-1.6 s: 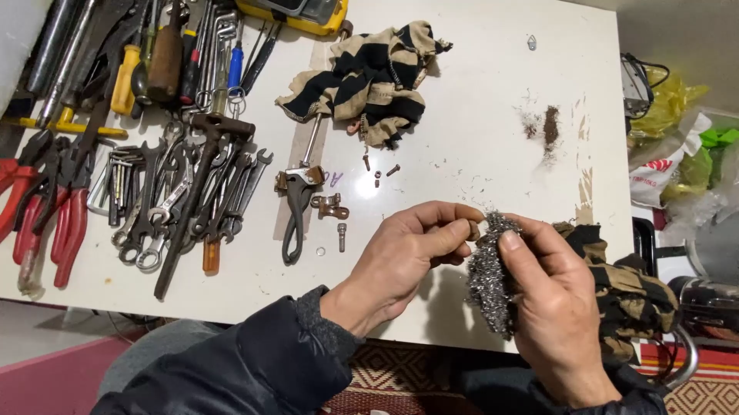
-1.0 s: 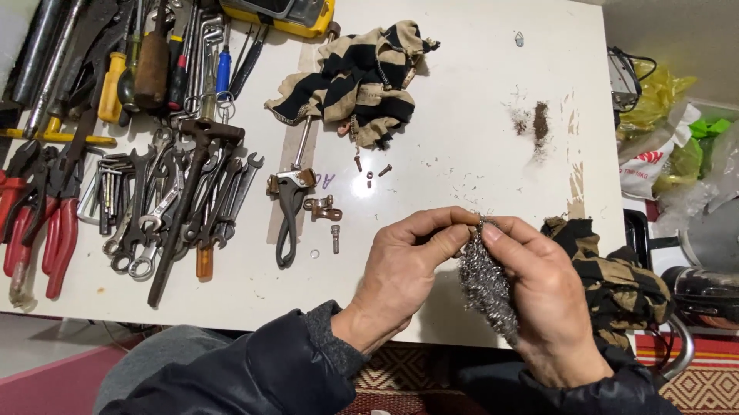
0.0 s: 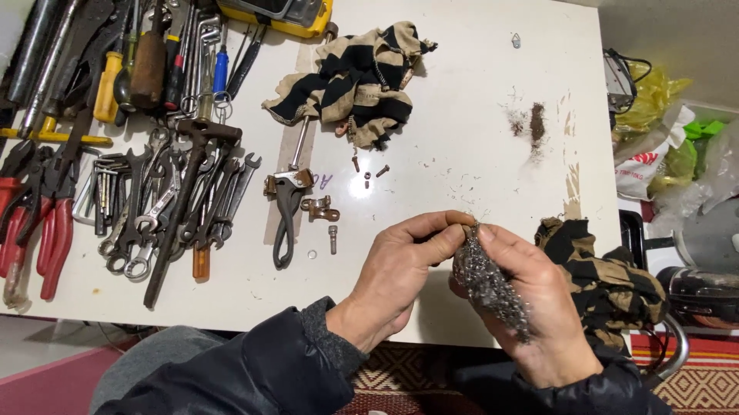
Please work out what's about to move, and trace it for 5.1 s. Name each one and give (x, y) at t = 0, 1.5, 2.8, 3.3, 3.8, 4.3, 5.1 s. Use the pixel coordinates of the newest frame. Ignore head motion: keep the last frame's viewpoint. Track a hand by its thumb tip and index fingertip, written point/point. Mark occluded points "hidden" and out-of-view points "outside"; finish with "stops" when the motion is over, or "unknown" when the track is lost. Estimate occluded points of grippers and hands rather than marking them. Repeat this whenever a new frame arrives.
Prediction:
silver steel wool scourer: (487, 284) (473, 278) (481, 287) (480, 290) (492, 283) (491, 281) (481, 299)
small rusty metal part: (469, 231) (468, 226) (472, 229) (470, 230) (468, 234) (467, 236) (467, 247)
left hand: (462, 231)/(471, 223) (461, 225)/(471, 217) (469, 228)/(479, 220) (467, 233)/(476, 225) (461, 229)/(472, 219) (461, 227)/(474, 219) (463, 245)/(455, 245)
right hand: (482, 232)/(458, 230) (487, 236)/(474, 220) (491, 242)/(489, 223) (482, 247)/(479, 228) (498, 245)/(495, 219) (501, 244)/(497, 222) (476, 245)/(468, 250)

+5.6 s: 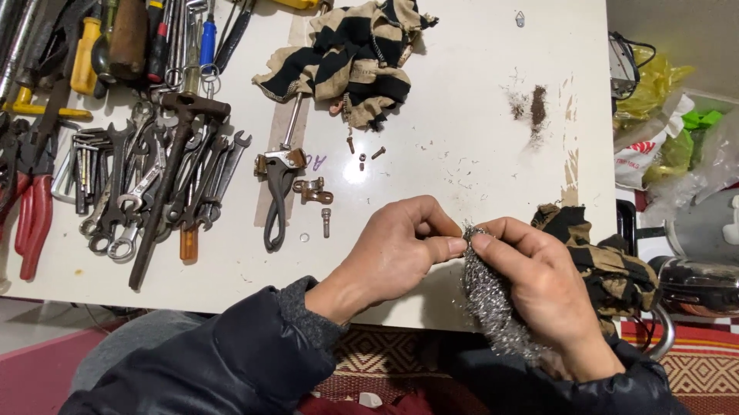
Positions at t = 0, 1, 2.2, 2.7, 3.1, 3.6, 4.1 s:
silver steel wool scourer: (494, 300) (492, 292) (481, 287) (478, 281) (489, 264) (470, 272) (480, 278)
left hand: (465, 246)/(456, 242) (465, 238)/(457, 237) (463, 232)/(455, 227) (462, 229)/(465, 215) (455, 217)/(464, 211) (454, 234)/(448, 227) (462, 238)/(452, 232)
right hand: (475, 238)/(464, 245) (480, 236)/(467, 229) (484, 242)/(477, 224) (486, 237)/(476, 219) (498, 228)/(489, 204) (467, 233)/(459, 233) (471, 234)/(459, 240)

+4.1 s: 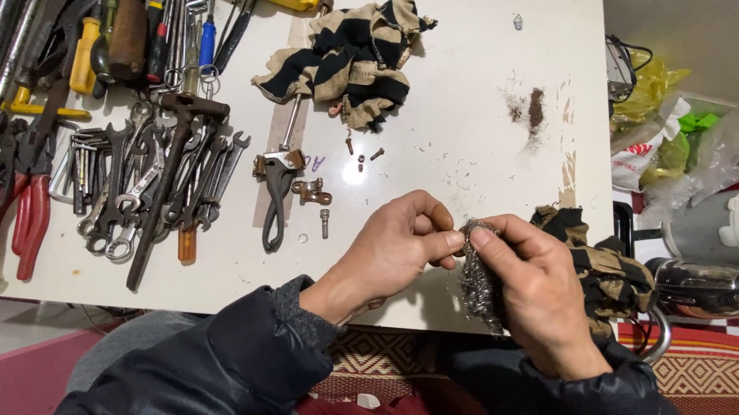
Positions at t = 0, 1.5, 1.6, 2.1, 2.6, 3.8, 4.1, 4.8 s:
silver steel wool scourer: (480, 279) (477, 293) (484, 292) (478, 293) (484, 296) (486, 268) (475, 273) (472, 263)
small rusty metal part: (463, 242) (459, 247) (465, 248) (460, 249) (464, 253) (458, 227) stops
left hand: (462, 238)/(452, 233) (461, 239)/(451, 234) (465, 245)/(455, 236) (462, 247)/(455, 235) (465, 250)/(458, 236) (452, 221)/(457, 215) (455, 227)/(451, 218) (455, 225)/(459, 219)
right hand: (471, 235)/(459, 241) (465, 247)/(458, 245) (474, 239)/(469, 239) (467, 241)/(457, 249) (469, 239)/(458, 251) (490, 234)/(482, 207) (470, 239)/(462, 224) (479, 237)/(468, 209)

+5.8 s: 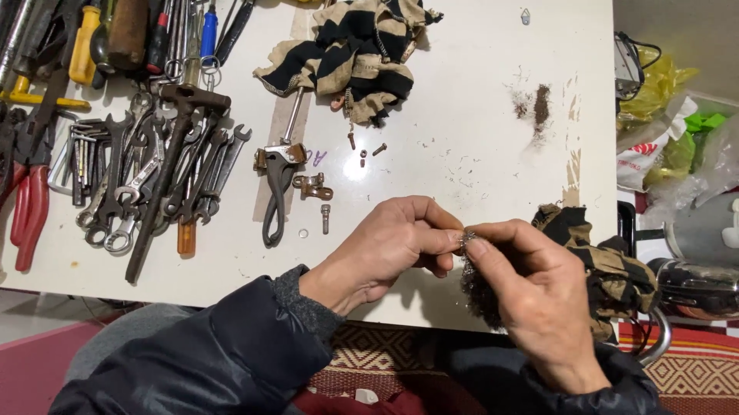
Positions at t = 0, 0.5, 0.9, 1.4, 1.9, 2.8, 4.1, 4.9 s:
silver steel wool scourer: (479, 285) (475, 283) (482, 285) (478, 294) (489, 299) (480, 293) (502, 262) (472, 264)
small rusty metal part: (461, 244) (461, 243) (467, 244) (465, 249) (468, 250) (463, 246) (443, 208) (459, 229)
left hand: (460, 240)/(459, 236) (459, 237)/(459, 233) (466, 240)/(462, 233) (466, 243)/(460, 240) (468, 246)/(462, 241) (463, 238)/(456, 235) (442, 202)/(442, 196) (458, 224)/(448, 217)
right hand: (472, 245)/(467, 239) (478, 243)/(471, 235) (485, 243)/(471, 231) (478, 244)/(469, 245) (480, 246)/(478, 246) (474, 244)/(467, 241) (516, 215)/(527, 212) (470, 233)/(467, 223)

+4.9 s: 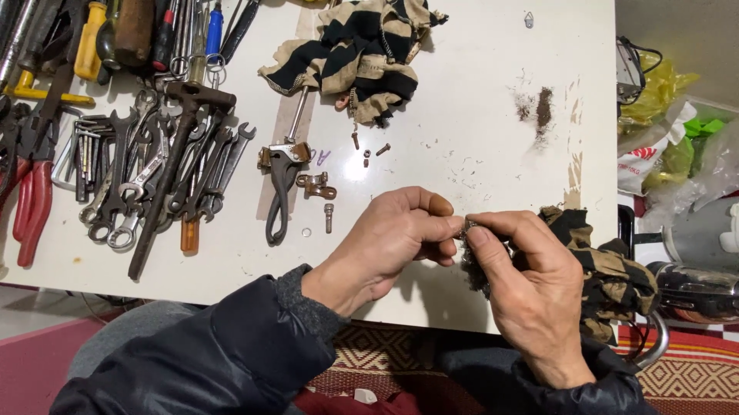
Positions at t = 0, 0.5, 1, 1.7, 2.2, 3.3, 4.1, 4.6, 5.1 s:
silver steel wool scourer: (476, 263) (473, 275) (479, 279) (481, 281) (482, 285) (486, 285) (489, 285) (505, 271) (490, 286)
small rusty metal part: (463, 228) (462, 227) (461, 230) (461, 243) (462, 249) (466, 244) (472, 245) (466, 237) (472, 244)
left hand: (462, 224)/(451, 216) (460, 223)/(452, 214) (461, 225)/(453, 216) (462, 237)/(458, 230) (465, 243)/(458, 236) (469, 239)/(456, 227) (472, 241)/(474, 233) (462, 234)/(467, 221) (471, 239)/(457, 224)
right hand: (474, 232)/(471, 222) (466, 237)/(462, 218) (471, 238)/(466, 221) (474, 243)/(467, 240) (476, 248)/(468, 242) (488, 244)/(475, 233) (491, 245)/(481, 232) (505, 236)/(497, 218) (489, 239)/(479, 232)

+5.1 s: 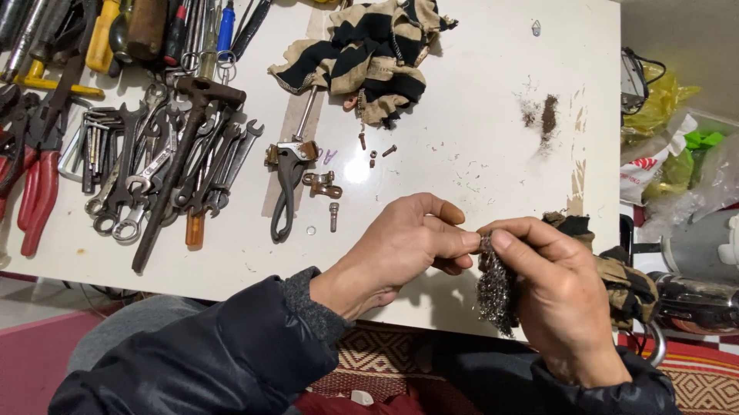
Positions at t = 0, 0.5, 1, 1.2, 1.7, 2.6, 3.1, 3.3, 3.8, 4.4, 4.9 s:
silver steel wool scourer: (495, 286) (490, 281) (493, 279) (493, 276) (498, 251) (512, 267) (492, 295) (506, 301) (506, 302) (495, 305) (499, 306)
small rusty metal part: (479, 244) (475, 239) (478, 237) (475, 233) (471, 229) (488, 225) (485, 240) (489, 243) (486, 243) stops
left hand: (479, 239)/(465, 224) (474, 234)/(463, 219) (476, 231)/(466, 217) (474, 228)/(476, 217) (469, 227)/(484, 220) (485, 217)/(493, 215) (486, 236)/(477, 236) stops
right hand: (496, 240)/(485, 233) (496, 236)/(486, 224) (498, 237)/(489, 220) (492, 237)/(493, 212) (477, 240)/(488, 231) (521, 240)/(522, 214) (483, 251)/(481, 235) (493, 242)/(490, 237) (496, 237)/(483, 233) (491, 247)/(486, 231) (488, 246)/(481, 236)

